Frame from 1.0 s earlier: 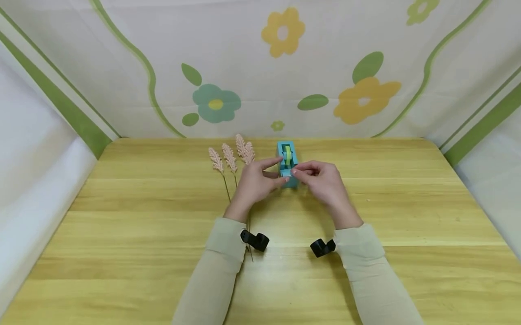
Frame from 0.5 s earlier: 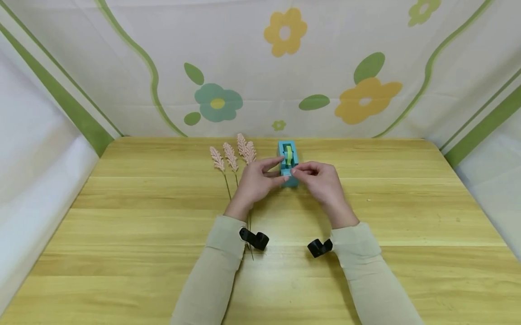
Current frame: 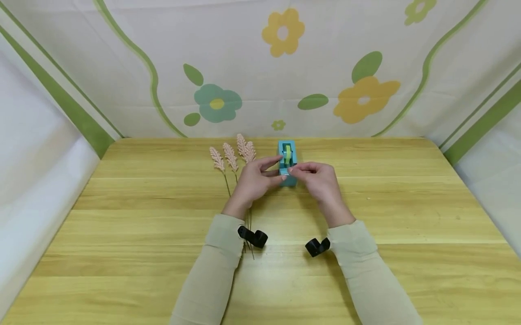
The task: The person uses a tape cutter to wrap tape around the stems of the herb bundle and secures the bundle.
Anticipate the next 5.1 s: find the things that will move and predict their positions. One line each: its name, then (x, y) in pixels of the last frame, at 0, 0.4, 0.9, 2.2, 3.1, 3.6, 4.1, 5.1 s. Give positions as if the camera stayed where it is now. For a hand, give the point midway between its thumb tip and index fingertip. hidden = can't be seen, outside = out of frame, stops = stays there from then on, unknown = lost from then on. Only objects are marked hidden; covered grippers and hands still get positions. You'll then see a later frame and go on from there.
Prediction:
strip of clear tape: hidden (289, 167) (289, 168) (290, 164) (292, 185) (293, 194) (295, 199) (303, 214)
right hand: (291, 169) (290, 168) (290, 169) (293, 166) (294, 195) (295, 206) (299, 213) (307, 230)

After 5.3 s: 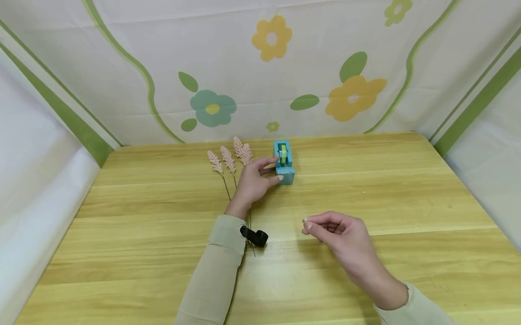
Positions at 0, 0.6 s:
left hand: (281, 167) (259, 178)

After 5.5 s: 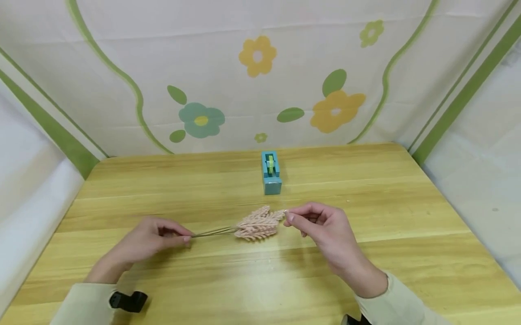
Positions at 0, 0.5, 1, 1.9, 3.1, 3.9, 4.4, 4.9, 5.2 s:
bundle of pink herb sprigs: (239, 229) (311, 205) (320, 202) (325, 201) (329, 210) (329, 207) (326, 211) (328, 216) (328, 216)
strip of clear tape: (284, 207) (282, 209) (282, 209) (281, 212) (281, 217) (280, 218) stops
left hand: (189, 240) (254, 229) (270, 218) (278, 227) (276, 224) (276, 225) (275, 228) stops
right hand: (287, 218) (284, 219) (284, 220) (285, 220) (284, 229) stops

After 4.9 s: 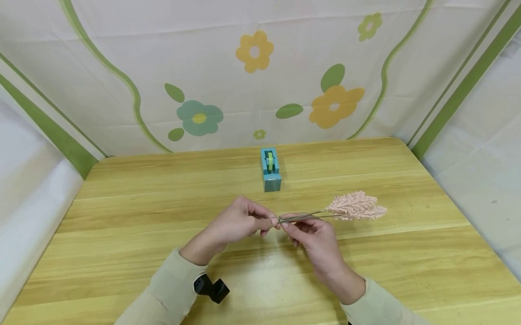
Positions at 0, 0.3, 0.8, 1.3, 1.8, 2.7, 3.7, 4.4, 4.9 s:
bundle of pink herb sprigs: (328, 212) (329, 212) (329, 212) (328, 211) (328, 214) (304, 215) (305, 214) (303, 210) (302, 207)
left hand: (277, 227) (277, 228) (277, 227) (278, 227) (277, 225) (276, 223) (272, 223) (268, 222) (267, 218)
right hand: (280, 223) (281, 224) (281, 224) (281, 220) (282, 229) (310, 226) (319, 221) (310, 218) (309, 215)

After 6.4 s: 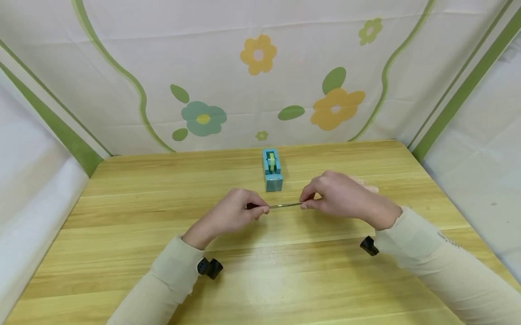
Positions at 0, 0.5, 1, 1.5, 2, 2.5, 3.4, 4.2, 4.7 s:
bundle of pink herb sprigs: (297, 204) (297, 201) (295, 199) (292, 198) (288, 196) (291, 197) (286, 191) stops
strip of clear tape: (280, 206) (280, 202) (280, 201) (278, 199) (277, 197) (276, 198) (276, 193) (277, 191) (277, 188)
left hand: (268, 214) (269, 211) (270, 208) (269, 205) (267, 202) (267, 203) (268, 199) (271, 196) (272, 191)
right hand: (303, 208) (304, 206) (301, 205) (298, 203) (294, 202) (297, 204) (291, 196) stops

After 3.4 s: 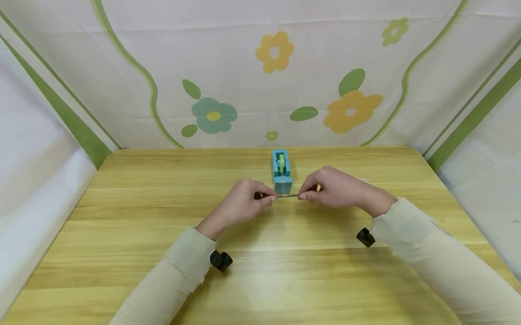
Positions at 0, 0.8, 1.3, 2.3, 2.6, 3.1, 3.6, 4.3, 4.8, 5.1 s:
bundle of pink herb sprigs: (296, 195) (297, 192) (295, 191) (294, 188) (297, 188) (299, 187) (294, 185) stops
strip of clear tape: (285, 196) (286, 194) (286, 191) (286, 188) stops
left hand: (276, 202) (280, 200) (281, 194) (279, 193) (278, 192) (278, 192) (275, 191) (274, 187) (276, 189) (279, 189)
right hand: (301, 200) (301, 198) (300, 197) (298, 195) (301, 195) (305, 191) (297, 189) stops

